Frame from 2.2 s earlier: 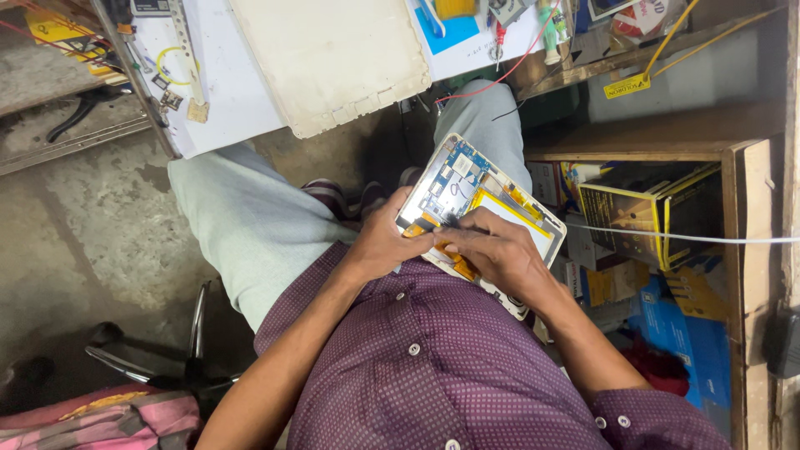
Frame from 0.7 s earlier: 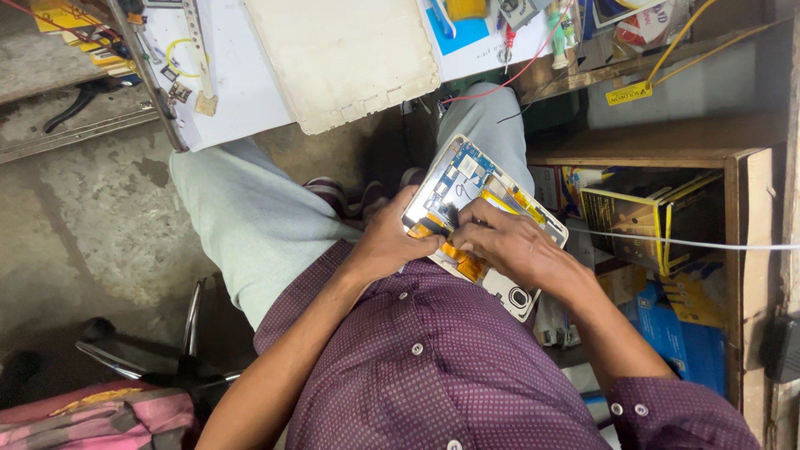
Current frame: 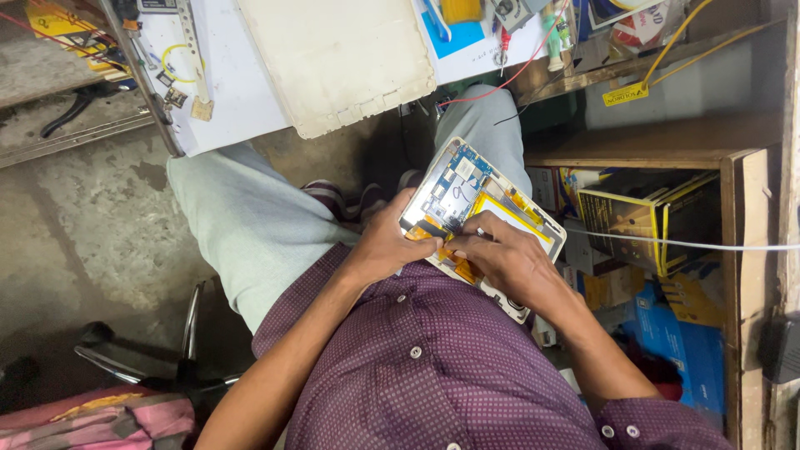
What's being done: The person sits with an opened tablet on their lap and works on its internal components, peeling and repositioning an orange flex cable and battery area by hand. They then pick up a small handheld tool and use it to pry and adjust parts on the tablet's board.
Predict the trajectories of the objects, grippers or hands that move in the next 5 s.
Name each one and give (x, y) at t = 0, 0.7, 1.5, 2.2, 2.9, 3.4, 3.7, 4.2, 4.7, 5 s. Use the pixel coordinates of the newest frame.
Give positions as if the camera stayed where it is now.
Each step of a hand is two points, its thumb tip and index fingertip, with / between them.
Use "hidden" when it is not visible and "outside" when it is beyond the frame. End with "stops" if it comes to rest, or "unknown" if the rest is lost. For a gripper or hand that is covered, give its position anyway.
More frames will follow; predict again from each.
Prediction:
left hand: (439, 243)/(430, 196) (436, 243)/(429, 199) (425, 218)/(420, 190) (437, 263)/(425, 241) (427, 246)/(424, 238) (427, 245)/(426, 238) (421, 246)/(418, 238) (414, 232)/(410, 226) (408, 228)/(405, 223) (401, 225)/(399, 221)
right hand: (469, 261)/(454, 246) (452, 261)/(450, 247) (455, 251)/(455, 238) (448, 251)/(452, 230) (452, 245)/(454, 223) (447, 241)/(451, 218) (444, 240)/(449, 220) (440, 229)/(448, 214) stops

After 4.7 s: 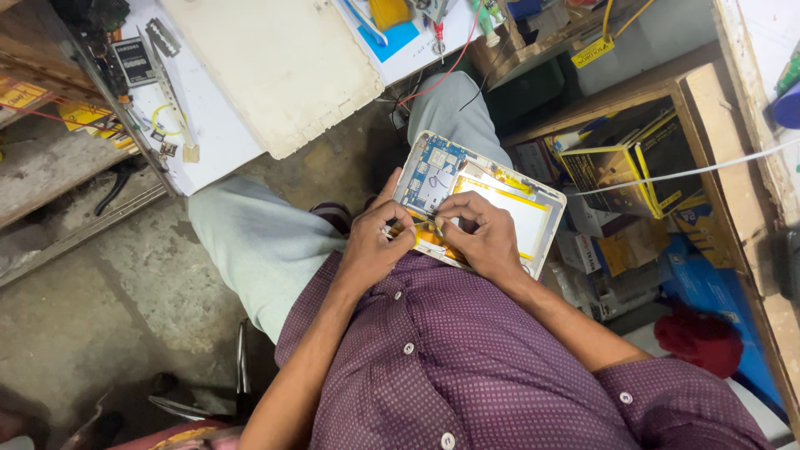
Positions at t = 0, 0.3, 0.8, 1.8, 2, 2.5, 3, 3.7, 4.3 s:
left hand: (410, 231)/(407, 227) (405, 230)/(401, 226) (396, 225)/(397, 217) (390, 223)/(390, 220) (389, 226)/(388, 224) (411, 226)/(407, 218) (414, 236)/(419, 225) (424, 240)/(416, 239) (426, 250)/(421, 243)
right hand: (441, 224)/(444, 210) (441, 224)/(442, 211) (447, 225)/(438, 219) (441, 239)/(422, 227) (438, 243)/(417, 230) (439, 245)/(417, 231) (446, 235)/(442, 223) (465, 215)/(462, 196) (444, 234)/(438, 224)

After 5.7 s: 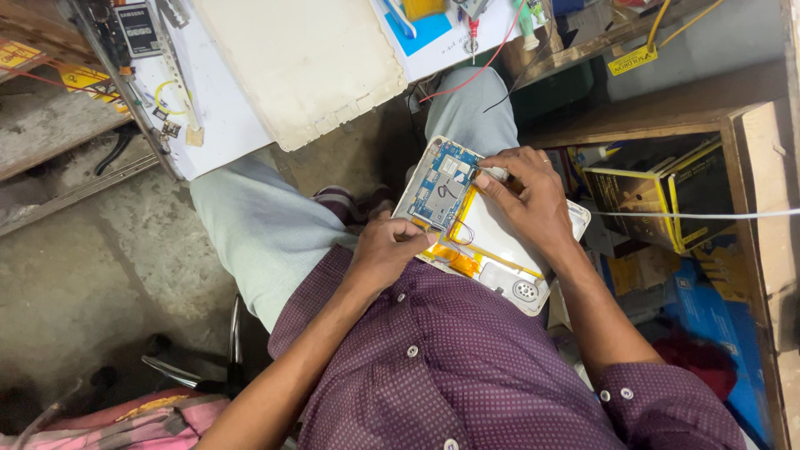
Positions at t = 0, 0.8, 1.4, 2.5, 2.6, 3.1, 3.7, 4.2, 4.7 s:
opened white tablet with exposed circuit board and battery: (490, 222) (490, 223) (491, 223) (493, 200) (493, 192) (498, 191) stops
left hand: (433, 238)/(424, 241) (434, 238)/(420, 239) (433, 235)/(421, 236) (437, 213)/(421, 215) (438, 205)/(422, 206) (447, 199)/(438, 199) (452, 207)/(444, 204) (454, 205)/(443, 206) (457, 217)/(439, 199)
right hand: (479, 182)/(481, 164) (477, 181)/(480, 164) (476, 181)/(480, 165) (502, 159)/(507, 139) (508, 151)/(512, 131) (524, 152)/(530, 137) (533, 161)/(539, 150) stops

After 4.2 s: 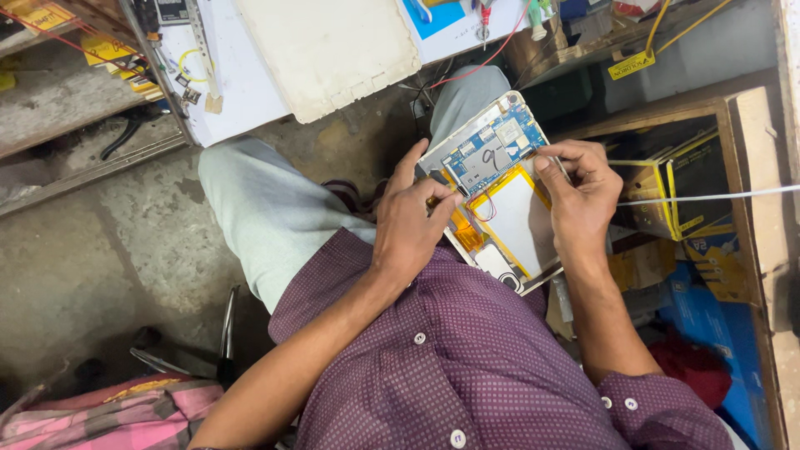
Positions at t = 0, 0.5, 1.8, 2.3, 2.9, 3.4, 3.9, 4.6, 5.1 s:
opened white tablet with exposed circuit board and battery: (502, 191) (501, 193) (499, 193) (499, 196) (494, 197) (491, 197) (472, 159) (484, 171) (487, 170)
left hand: (457, 198)/(446, 200) (459, 211)/(442, 192) (453, 206)/(451, 188) (441, 197)/(432, 164) (441, 197)/(425, 145) (442, 196)/(425, 150) (424, 130)/(408, 69) (450, 145)/(436, 123) (454, 145)/(446, 133)
right hand: (536, 162)/(542, 151) (534, 162)/(539, 154) (532, 163)/(534, 155) (528, 165)/(532, 158) (523, 165)/(526, 157) (518, 166)/(520, 157) (522, 137)/(542, 102) (538, 164)/(545, 138) (555, 114)/(568, 84)

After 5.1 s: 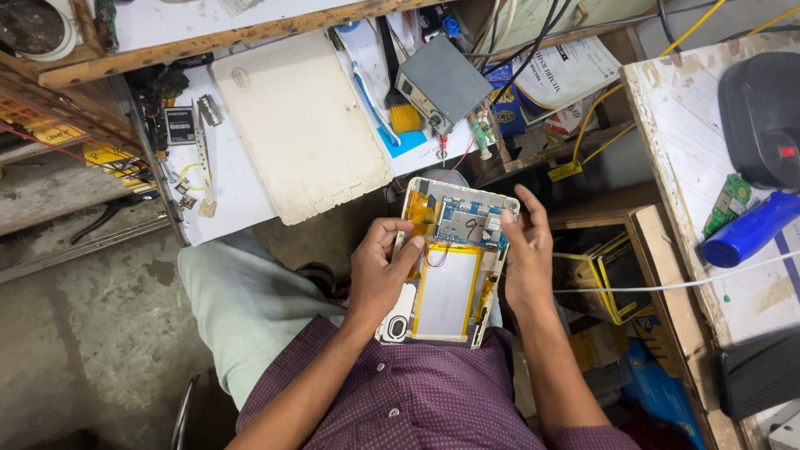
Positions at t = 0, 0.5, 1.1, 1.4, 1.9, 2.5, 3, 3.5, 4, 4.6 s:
right hand: (505, 214)/(513, 188) (444, 232)/(438, 206) (437, 225)/(431, 213) (436, 218)/(438, 208) (437, 224)/(436, 213) (435, 225)/(434, 215) (434, 225)/(432, 214) (434, 225)/(430, 215) (432, 226)/(428, 212) (438, 215)/(433, 206)

